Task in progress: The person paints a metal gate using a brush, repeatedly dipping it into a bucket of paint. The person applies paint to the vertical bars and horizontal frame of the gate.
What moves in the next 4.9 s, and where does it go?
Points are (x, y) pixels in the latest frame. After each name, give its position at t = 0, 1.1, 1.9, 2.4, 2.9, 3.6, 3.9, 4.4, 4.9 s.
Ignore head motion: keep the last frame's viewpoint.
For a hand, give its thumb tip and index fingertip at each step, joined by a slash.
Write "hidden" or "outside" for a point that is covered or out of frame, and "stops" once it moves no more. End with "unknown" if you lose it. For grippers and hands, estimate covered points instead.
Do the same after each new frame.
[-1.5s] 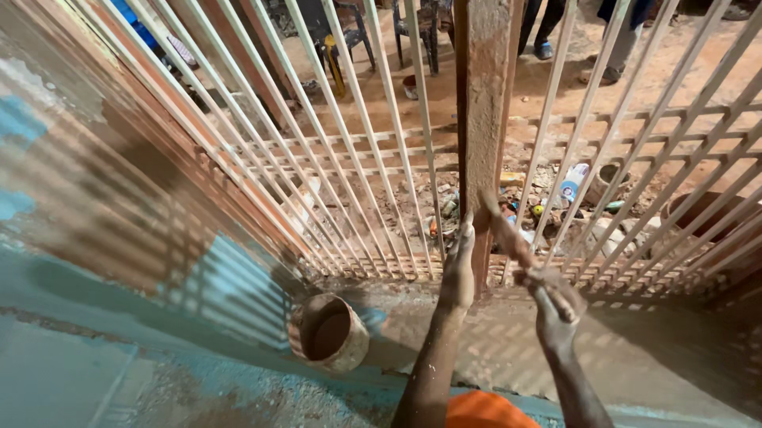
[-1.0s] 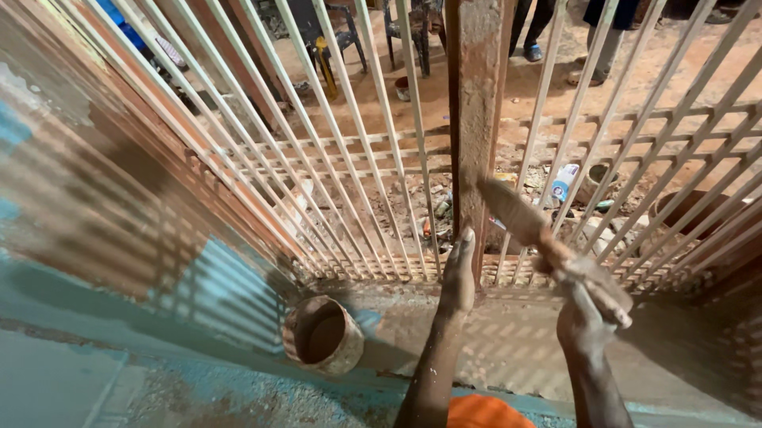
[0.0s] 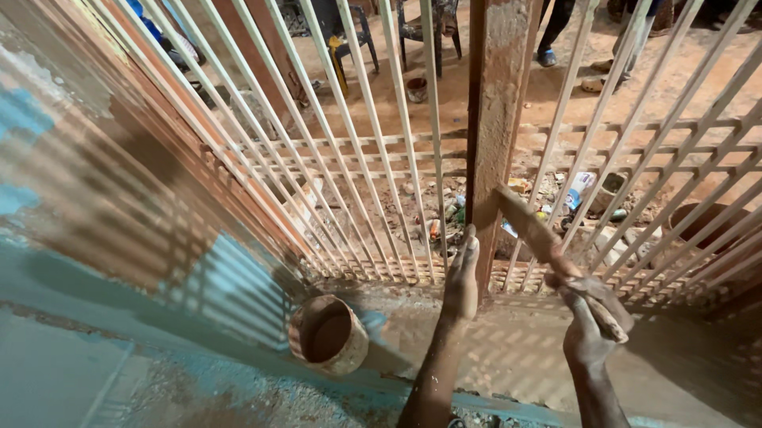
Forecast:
wooden-handled paintbrush: (560, 262) (534, 299) (524, 299) (574, 231) (526, 299) (567, 235) (522, 297) (541, 285) (517, 312)
left hand: (469, 245)/(470, 227) (473, 239)/(475, 219) (483, 241)/(485, 223) (484, 241)/(489, 226) (475, 242)/(482, 225) (466, 244)/(475, 232) (472, 246)/(477, 230) (485, 254)/(482, 234) (485, 248)/(474, 222)
right hand: (571, 292)/(567, 283) (547, 303)/(539, 303) (533, 304)/(529, 298) (592, 262)/(592, 258) (535, 307)/(528, 300) (584, 271)/(580, 269) (532, 307)/(526, 301) (550, 306)/(547, 299) (524, 316)/(519, 311)

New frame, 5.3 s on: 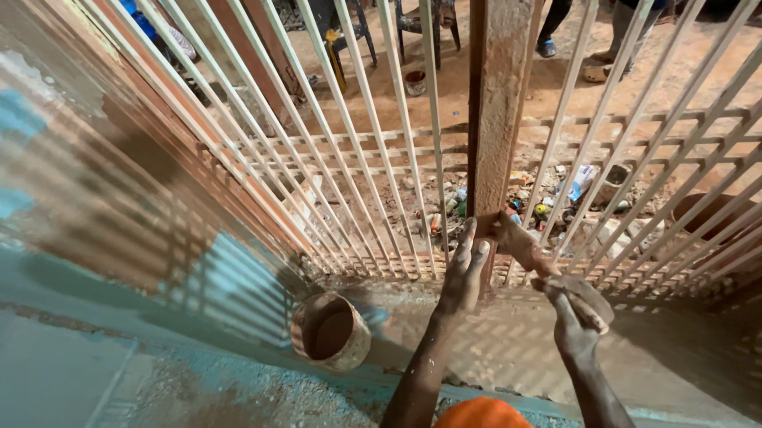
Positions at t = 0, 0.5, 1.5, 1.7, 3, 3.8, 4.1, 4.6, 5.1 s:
wooden-handled paintbrush: (549, 270) (514, 309) (586, 171) (557, 230) (530, 254) (677, 207) outside (566, 222) outside
left hand: (485, 245)/(470, 218) (486, 255)/(474, 230) (473, 233)/(467, 200) (468, 227)/(462, 197) (462, 205)/(457, 176) (474, 207)/(466, 173) (469, 210)/(463, 177) (467, 214)/(465, 183) (474, 226)/(467, 193)
right hand: (556, 291)/(553, 284) (519, 314)/(515, 307) (604, 216)/(599, 214) (564, 264)/(558, 259) (545, 275)/(539, 267) (691, 230)/(692, 226) (754, 241)/(749, 231) (579, 241)/(574, 239) outside

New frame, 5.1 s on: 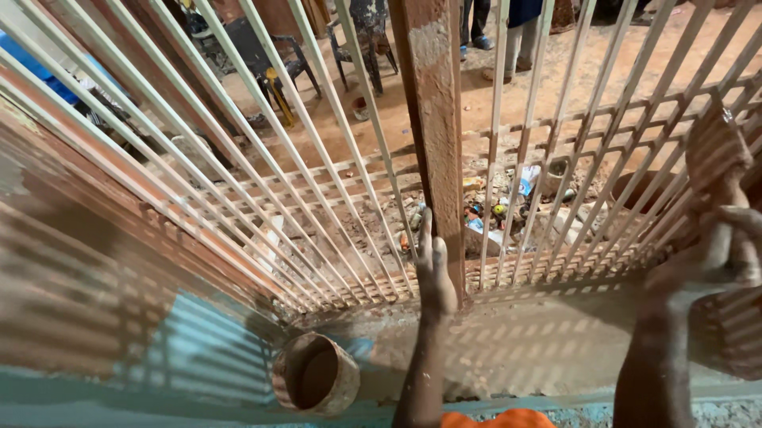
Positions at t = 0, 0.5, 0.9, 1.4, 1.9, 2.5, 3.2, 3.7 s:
wooden-handled paintbrush: (731, 196) (513, 219) (723, 185) (630, 198) (688, 181) (728, 175) (681, 195) (672, 190)
left hand: (440, 241)/(427, 209) (508, 246)/(503, 222) (536, 225)/(507, 206) (533, 207)/(488, 200) (543, 196)/(481, 193) (527, 200)/(483, 194) stops
right hand: (713, 214)/(698, 197) (531, 247)/(531, 242) (723, 197)/(725, 203) (626, 219)/(620, 217) (703, 196)/(695, 199) (726, 196)/(710, 192) (677, 218)/(676, 221) (665, 214)/(673, 218)

